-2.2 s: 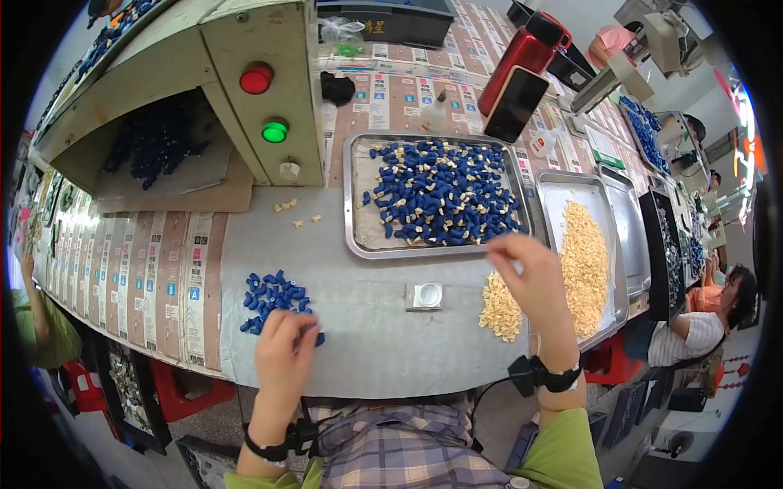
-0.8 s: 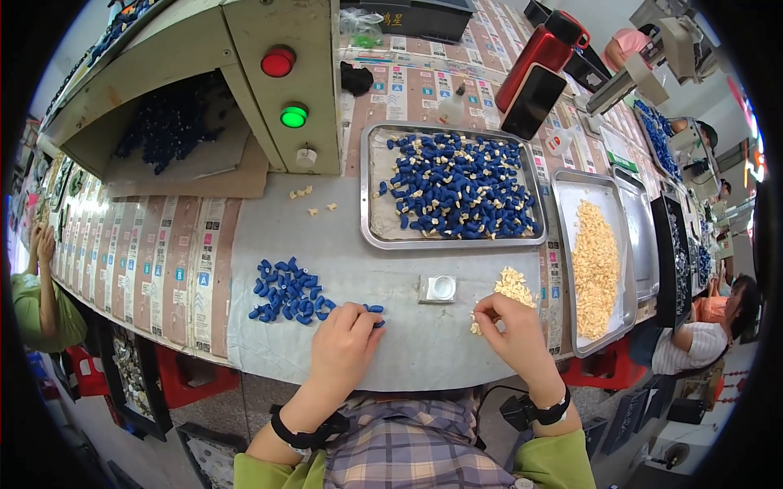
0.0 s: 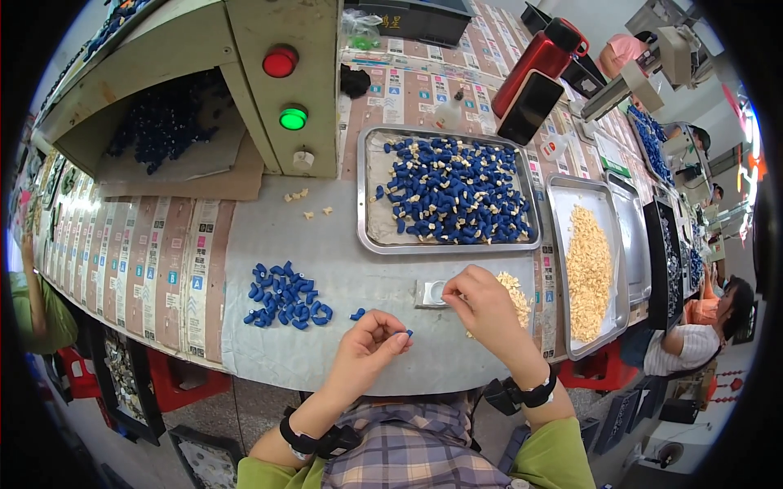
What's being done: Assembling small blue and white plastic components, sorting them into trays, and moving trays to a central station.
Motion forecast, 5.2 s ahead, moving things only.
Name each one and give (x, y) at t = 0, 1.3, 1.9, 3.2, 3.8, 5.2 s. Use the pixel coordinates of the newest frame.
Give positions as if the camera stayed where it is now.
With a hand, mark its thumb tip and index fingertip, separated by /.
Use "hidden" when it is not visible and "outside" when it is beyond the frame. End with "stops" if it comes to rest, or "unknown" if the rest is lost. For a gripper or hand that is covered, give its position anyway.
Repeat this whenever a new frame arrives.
small blue plastic piece: (357, 314) (357, 314) (357, 314) (408, 332) (413, 337) hidden
small blue plastic piece: hidden hidden (363, 317) (363, 317) (363, 317) (404, 330)
left hand: (404, 335)/(407, 331) (408, 330)/(411, 313) (346, 313)/(344, 308) (409, 337)/(408, 324) (420, 338)/(410, 331) (397, 335)/(392, 327)
right hand: (449, 298)/(455, 294) (429, 312)/(430, 310) (481, 340)/(477, 335) (437, 327)/(435, 326) (431, 330)/(432, 329) (462, 328)/(456, 320)

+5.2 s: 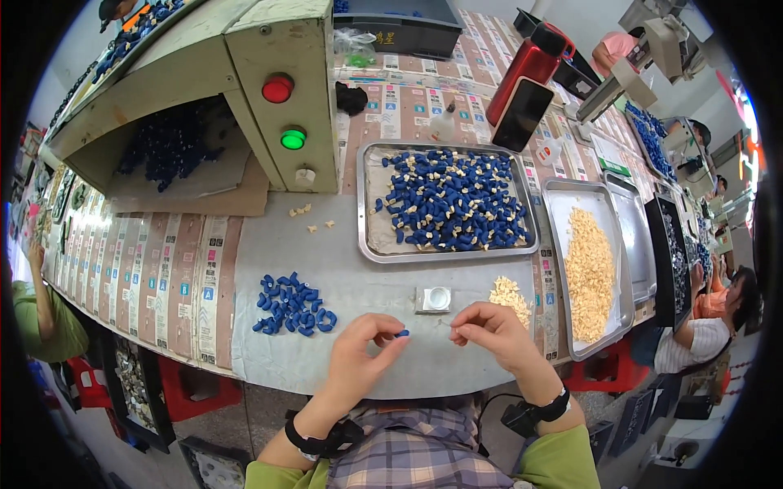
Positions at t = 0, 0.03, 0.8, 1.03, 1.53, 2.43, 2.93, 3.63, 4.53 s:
small cream plastic piece: (454, 329) (454, 329) (439, 330) (434, 330) (424, 331) hidden hidden hidden hidden
small blue plastic piece: hidden hidden hidden hidden hidden hidden hidden (362, 323) (417, 331)
small cream plastic piece: hidden hidden hidden hidden hidden hidden hidden (463, 309) (430, 327)
left hand: (398, 340)/(393, 332) (402, 341)/(397, 332) (391, 327)/(397, 318) (396, 331)/(397, 322) (410, 341)/(406, 330) (352, 317)/(348, 302) (337, 330)/(336, 316) (370, 329)/(369, 319) (422, 336)/(419, 322)
right hand: (461, 331)/(455, 324) (459, 331)/(452, 324) (448, 299)/(454, 296) (446, 296)/(452, 294) (431, 331)/(430, 328) (475, 245)/(476, 240) (472, 318)/(478, 314) (464, 312)/(464, 307) (435, 327)/(437, 324)

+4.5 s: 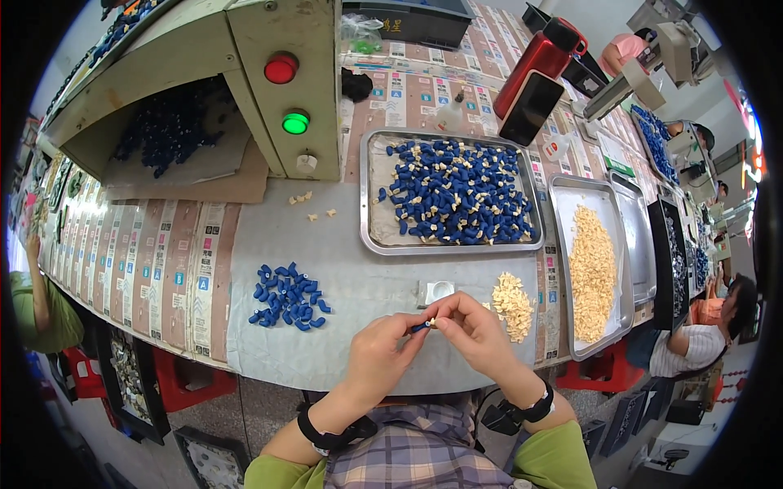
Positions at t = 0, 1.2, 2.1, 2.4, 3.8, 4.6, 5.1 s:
small blue plastic piece: hidden (326, 309) (421, 335) (418, 332) (416, 318) hidden hidden
small cream plastic piece: hidden hidden (434, 333) (431, 328) (426, 311) hidden hidden
small blue plastic piece: hidden hidden hidden hidden hidden (313, 320) (390, 322)
left hand: (423, 332)/(421, 318) (321, 317)/(320, 307) (423, 342)/(425, 332) (419, 338)/(418, 328) (420, 327)/(416, 312) (316, 328)/(305, 320) (384, 326)/(386, 319)
right hand: (437, 323)/(439, 320) (482, 310)/(487, 307) (440, 333)/(437, 324) (439, 327)/(439, 324) (437, 303)/(437, 300) (487, 310)/(489, 308) (494, 299)/(492, 291)

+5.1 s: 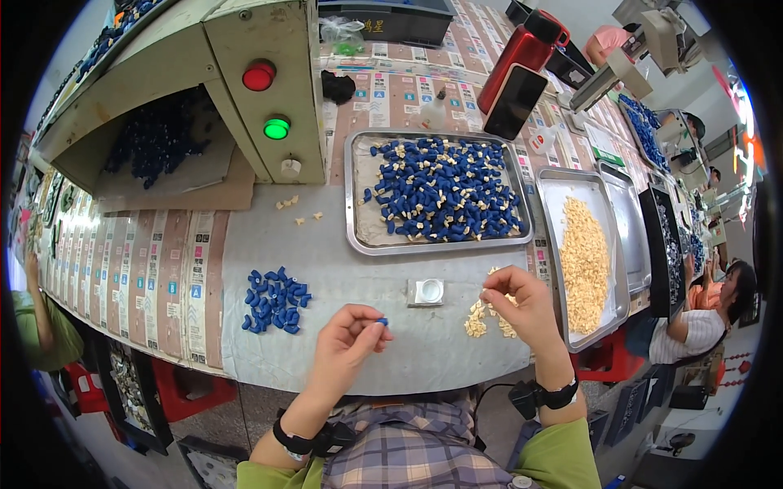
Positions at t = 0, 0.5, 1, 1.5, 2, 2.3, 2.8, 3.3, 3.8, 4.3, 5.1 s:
small blue plastic piece: (382, 322) (393, 325) (398, 329) (407, 331) (413, 288) hidden hidden hidden hidden hidden hidden
small cream plastic piece: (482, 293) (443, 298) (429, 312) (415, 327) (423, 282) hidden hidden hidden hidden hidden hidden
small blue plastic piece: hidden hidden hidden hidden hidden (293, 332) (346, 327) (393, 326) (389, 319) (391, 327) (404, 330)
small cream plastic piece: hidden hidden hidden hidden hidden hidden hidden hidden (446, 293) (433, 306) (409, 328)
left hand: (375, 326)/(378, 318) (386, 321)/(396, 319) (401, 335)/(396, 325) (405, 338)/(402, 328) (393, 325)/(384, 311) (298, 338)/(289, 332) (339, 324)/(341, 321) (388, 324)/(394, 311) (389, 324)/(396, 307) (401, 334)/(399, 318) (405, 335)/(403, 296)
right hand: (485, 295)/(483, 286) (449, 299)/(453, 293) (440, 297)/(444, 293) (423, 326)/(423, 324) (436, 282)/(439, 278) (490, 261)/(493, 257) (477, 309)/(479, 306) (478, 310)/(477, 304) (453, 296)/(455, 289) (442, 297)/(446, 292) (416, 330)/(418, 324)

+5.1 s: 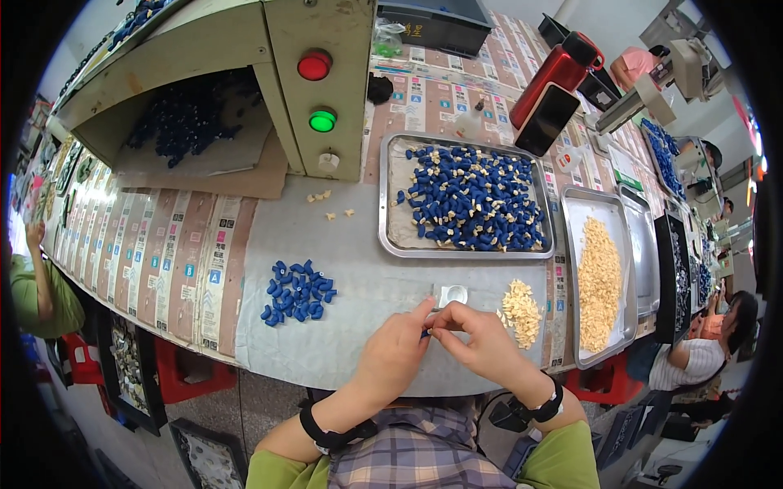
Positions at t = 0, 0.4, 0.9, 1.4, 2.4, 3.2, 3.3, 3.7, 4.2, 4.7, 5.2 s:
small blue plastic piece: (426, 333) (443, 295) (465, 244) hidden hidden hidden hidden hidden hidden hidden hidden
small cream plastic piece: (431, 331) (451, 295) (477, 245) hidden hidden hidden hidden hidden hidden hidden hidden
small blue plastic piece: hidden hidden hidden hidden (419, 326) (432, 334) (432, 335) (413, 316) hidden hidden hidden
small cream plastic piece: hidden hidden hidden hidden (453, 291) (442, 330) (442, 330) (422, 310) hidden hidden hidden
small blue plastic piece: hidden hidden hidden hidden hidden hidden hidden hidden (332, 288) (380, 315) (427, 336)
left hand: (425, 338)/(430, 299) (429, 336)/(442, 300) (375, 322)/(370, 296) (333, 303)/(333, 295) (420, 334)/(428, 322) (439, 338)/(434, 328) (439, 337)/(434, 328) (420, 322)/(410, 309) (333, 295)/(330, 287) (387, 322)/(380, 310) (435, 343)/(436, 328)
right hand: (438, 334)/(440, 328) (441, 334)/(449, 329) (487, 250)/(485, 249) (507, 317)/(510, 313) (460, 295)/(467, 290) (448, 330)/(449, 327) (448, 330)/(449, 327) (435, 304)/(438, 302) (507, 317)/(510, 313) (491, 329)/(497, 323) (471, 322)/(465, 316)

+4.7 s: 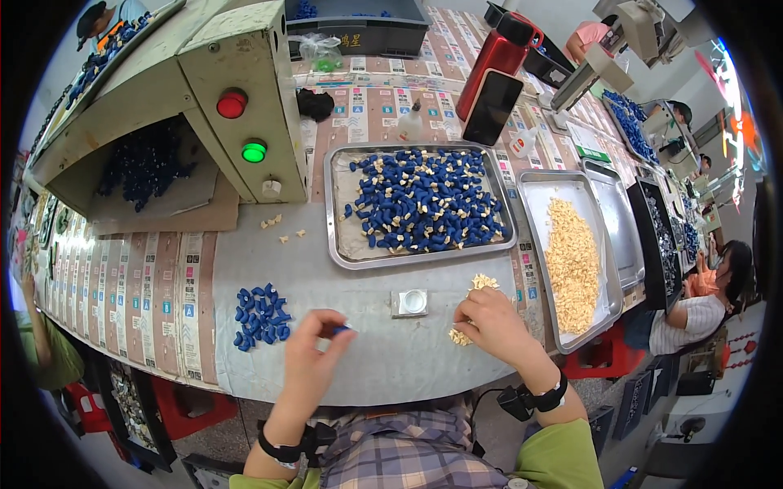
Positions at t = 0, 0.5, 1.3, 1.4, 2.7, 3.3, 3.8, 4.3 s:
small blue plastic piece: (341, 329) (391, 343) (396, 334) (396, 334) hidden hidden hidden hidden
small cream plastic piece: hidden (431, 322) (408, 330) (408, 330) hidden hidden hidden hidden
left hand: (349, 334)/(341, 323) (401, 349)/(399, 334) (399, 340)/(394, 330) (399, 340)/(394, 330) (310, 345)/(304, 334) (328, 339)/(322, 325) (326, 339)/(326, 323) (328, 332)/(328, 320)
right hand: (460, 327)/(465, 320) (434, 324)/(428, 318) (416, 325)/(417, 322) (415, 327)/(415, 324) (461, 330)/(466, 326) (465, 314)/(465, 309) (450, 303)/(447, 299) (428, 301)/(433, 298)

